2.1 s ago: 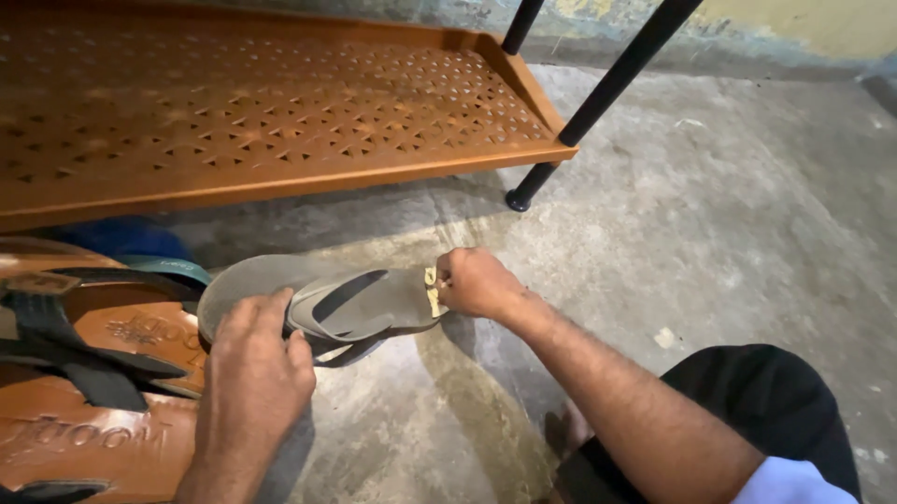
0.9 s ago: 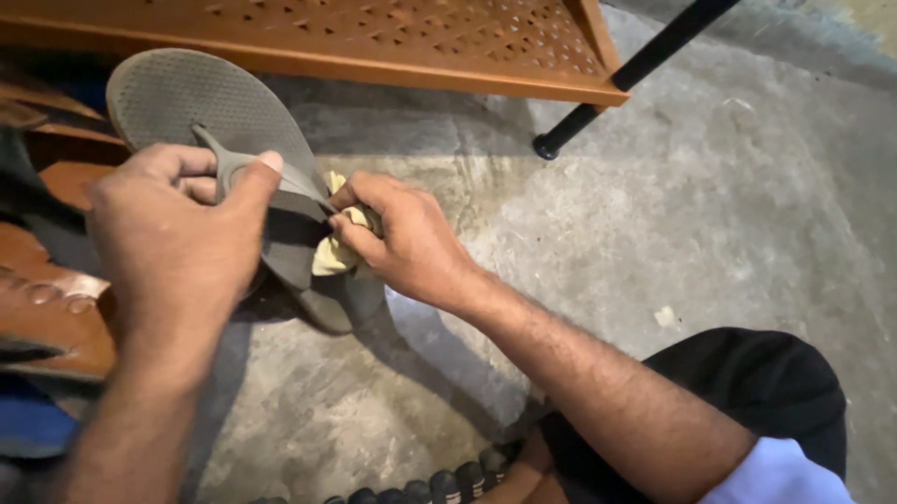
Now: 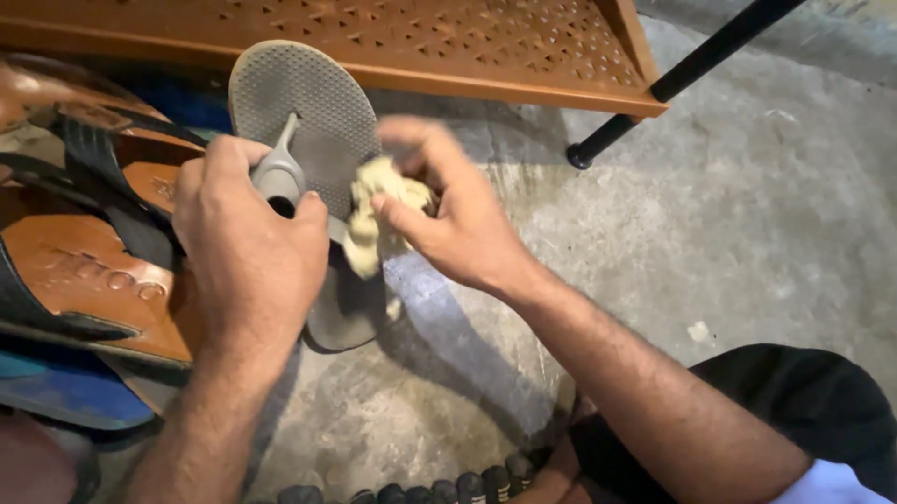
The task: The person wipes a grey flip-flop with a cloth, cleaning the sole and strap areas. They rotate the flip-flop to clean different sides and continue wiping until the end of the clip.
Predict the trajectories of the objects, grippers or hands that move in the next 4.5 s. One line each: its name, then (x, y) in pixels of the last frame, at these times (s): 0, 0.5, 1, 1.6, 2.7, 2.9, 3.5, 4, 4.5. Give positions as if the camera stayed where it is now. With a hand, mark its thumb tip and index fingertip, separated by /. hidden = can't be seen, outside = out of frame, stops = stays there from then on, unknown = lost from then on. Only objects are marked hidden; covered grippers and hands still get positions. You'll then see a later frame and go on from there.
grey flip-flop: (315, 189) (325, 181) (377, 183) (375, 179) (378, 182) (397, 183) (352, 179) (388, 183) (413, 185)
pale yellow cloth: (378, 210) (369, 196) (425, 64) (421, 84) (404, 181) (462, 70) (429, 246) (483, 237) (439, 214)
left hand: (313, 203)/(269, 167) (321, 194)/(287, 160) (369, 203)/(354, 184) (370, 202)/(348, 180) (367, 203)/(349, 187) (372, 213)/(360, 187) (328, 191)/(299, 138) (376, 206)/(347, 115) (407, 221)/(377, 144)
right hand: (379, 204)/(379, 136) (373, 235)/(377, 196) (449, 118)/(456, 79) (437, 112)/(439, 81) (407, 184)/(406, 164) (460, 88)/(478, 70) (437, 259)/(439, 200) (474, 234)/(450, 196) (428, 206)/(410, 172)

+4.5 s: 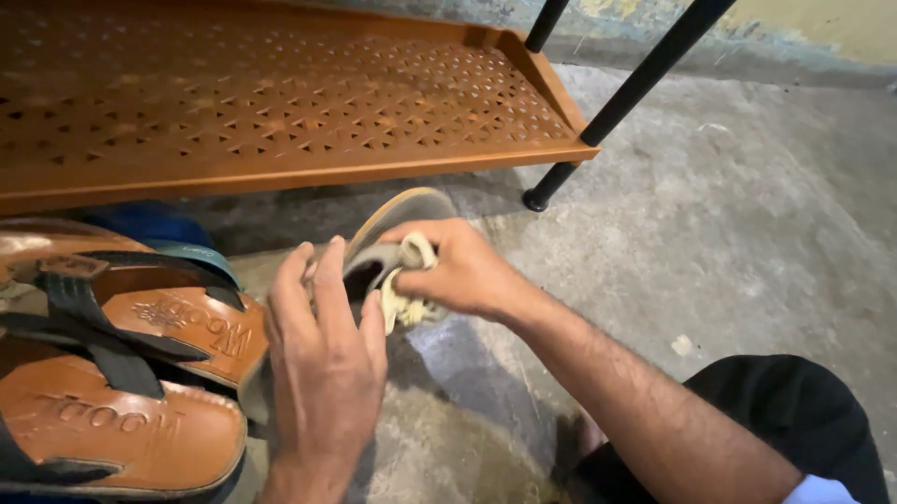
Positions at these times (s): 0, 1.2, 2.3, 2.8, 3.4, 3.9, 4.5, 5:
grey flip-flop: (376, 266) (271, 292) (248, 295) (258, 287) (248, 276) (242, 268) (240, 274) (259, 282)
pale yellow cloth: (408, 284) (396, 327) (383, 257) (410, 228) (342, 268) (355, 247) (351, 252) (370, 237)
left hand: (373, 302)/(331, 243) (310, 302)/(293, 295) (307, 295)/(290, 296) (318, 297)/(293, 296) (329, 289)/(305, 316) (319, 288)/(296, 309) (322, 284)/(288, 301) (332, 287)/(296, 298)
right hand: (396, 279)/(375, 251) (389, 327)/(357, 298) (393, 288)/(387, 245) (424, 247)/(423, 201) (363, 297)/(346, 264) (385, 272)/(366, 245) (383, 283)/(362, 258) (389, 261)/(375, 235)

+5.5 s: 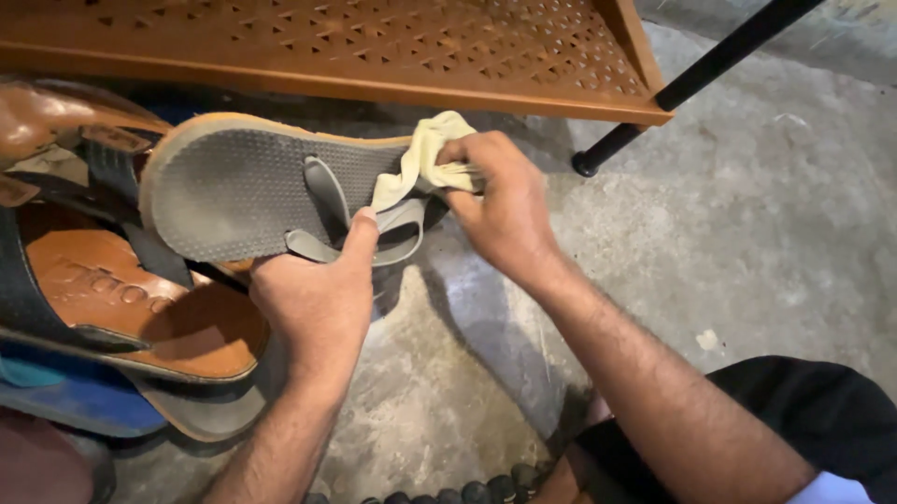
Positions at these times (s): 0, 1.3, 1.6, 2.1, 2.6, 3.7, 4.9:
grey flip-flop: (292, 189) (309, 193) (313, 200) (312, 197) (254, 189) (330, 206) (329, 190)
pale yellow cloth: (432, 160) (384, 170) (395, 170) (398, 163) (441, 162) (421, 154) (464, 181)
left hand: (367, 209)/(332, 215) (382, 228)/(352, 240) (387, 229)/(358, 240) (386, 220)/(348, 222) (333, 202)/(308, 199) (382, 218)/(353, 221) (364, 216)/(338, 218)
right hand: (449, 178)/(442, 152) (394, 220)/(394, 150) (396, 224)/(387, 172) (410, 226)/(397, 192) (443, 193)/(441, 167) (427, 189)/(417, 162) (464, 181)/(465, 166)

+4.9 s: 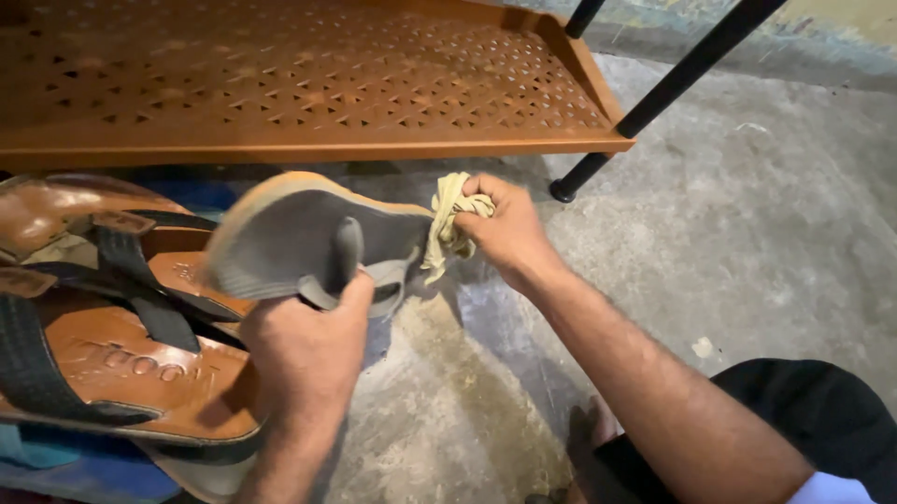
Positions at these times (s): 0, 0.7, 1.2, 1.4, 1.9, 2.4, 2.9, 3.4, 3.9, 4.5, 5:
grey flip-flop: (325, 245) (363, 255) (300, 238) (295, 239) (348, 239) (395, 226) (393, 235) (321, 292) (310, 304) (320, 302) (335, 284)
pale yellow cloth: (451, 220) (437, 210) (463, 213) (442, 250) (470, 196) (442, 238) (431, 287) (431, 216) (418, 268) (404, 256) (391, 254)
left hand: (359, 265)/(335, 269) (395, 292)/(360, 271) (344, 257)/(317, 262) (345, 251)/(318, 268) (373, 277)/(322, 264) (416, 294)/(343, 221) (370, 262)/(345, 275) (349, 267)/(318, 263) (354, 282)/(320, 284) (352, 276)/(324, 278) (371, 269)/(348, 294)
right hand: (451, 219)/(450, 206) (418, 219)/(415, 210) (455, 218)/(454, 198) (421, 272)/(416, 241) (467, 197)/(468, 181) (403, 241)/(404, 229) (427, 239)/(421, 236) (426, 221)/(443, 213) (420, 296)/(419, 239) (418, 268)/(410, 228) (387, 275)/(396, 257)

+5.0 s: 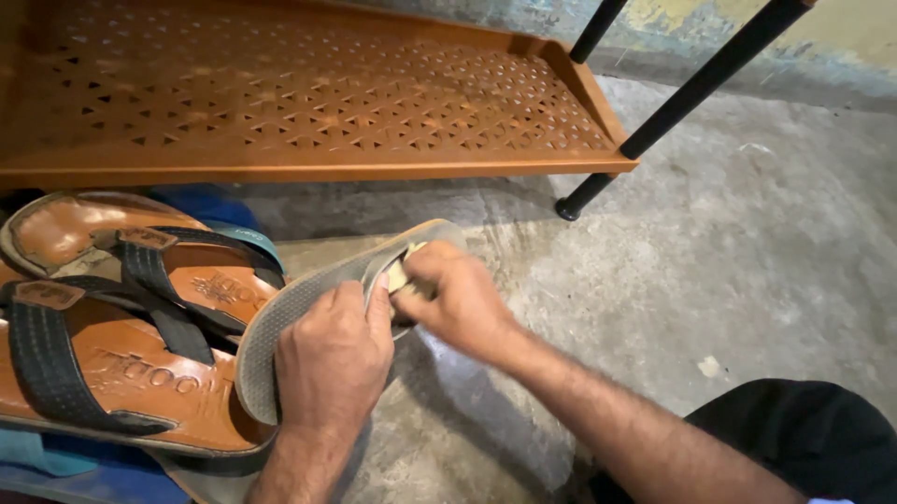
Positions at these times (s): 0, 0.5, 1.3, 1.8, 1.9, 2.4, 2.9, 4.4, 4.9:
grey flip-flop: (350, 301) (357, 301) (359, 295) (365, 302) (367, 300) (365, 321) (396, 289) (391, 290) (385, 294)
pale yellow cloth: (404, 272) (411, 274) (483, 243) (467, 235) (476, 235) (447, 258) (417, 283) (451, 219) (407, 251)
left hand: (385, 287)/(362, 310) (388, 280)/(362, 305) (383, 279)/(359, 288) (399, 287)/(374, 298) (401, 286)/(374, 294) (407, 283)/(382, 276) (338, 275)/(292, 238) (335, 264)/(322, 256) (366, 268)/(355, 257)
right hand: (399, 292)/(409, 275) (405, 305)/(405, 277) (480, 239)/(486, 224) (469, 227)/(475, 217) (476, 227)/(484, 220) (398, 298)/(385, 287) (433, 254)/(410, 254) (470, 227)/(460, 221) (415, 274)/(413, 250)

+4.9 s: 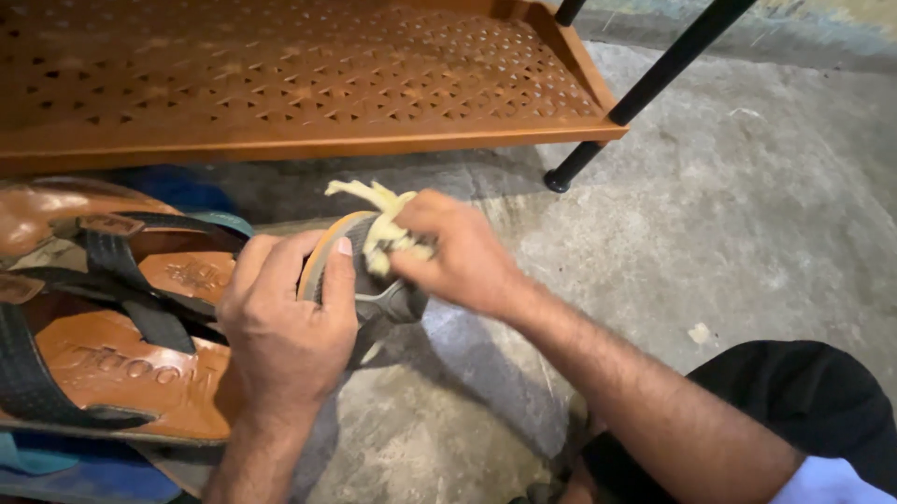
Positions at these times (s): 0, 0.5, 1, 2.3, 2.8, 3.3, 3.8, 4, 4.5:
grey flip-flop: (362, 273) (353, 270) (349, 264) (356, 222) (372, 221) (361, 267) (362, 281) stops
pale yellow cloth: (385, 228) (363, 239) (365, 234) (322, 260) (340, 277) (464, 222) (451, 260) (450, 272) (397, 275)
left hand: (341, 246)/(328, 234) (320, 239)/(319, 238) (318, 242)/(313, 239) (284, 239)/(282, 233) (284, 243)/(288, 239) (269, 250)/(268, 244) (270, 256)/(268, 252) (267, 254)/(266, 255) (276, 259)/(276, 262)
right hand: (395, 251)/(392, 227) (390, 268)/(383, 236) (383, 276)/(379, 252) (366, 320)/(352, 298) (384, 305)/(357, 287) (471, 211)/(459, 203) (447, 247)/(464, 206) (442, 255)/(460, 237) (395, 271)/(408, 259)

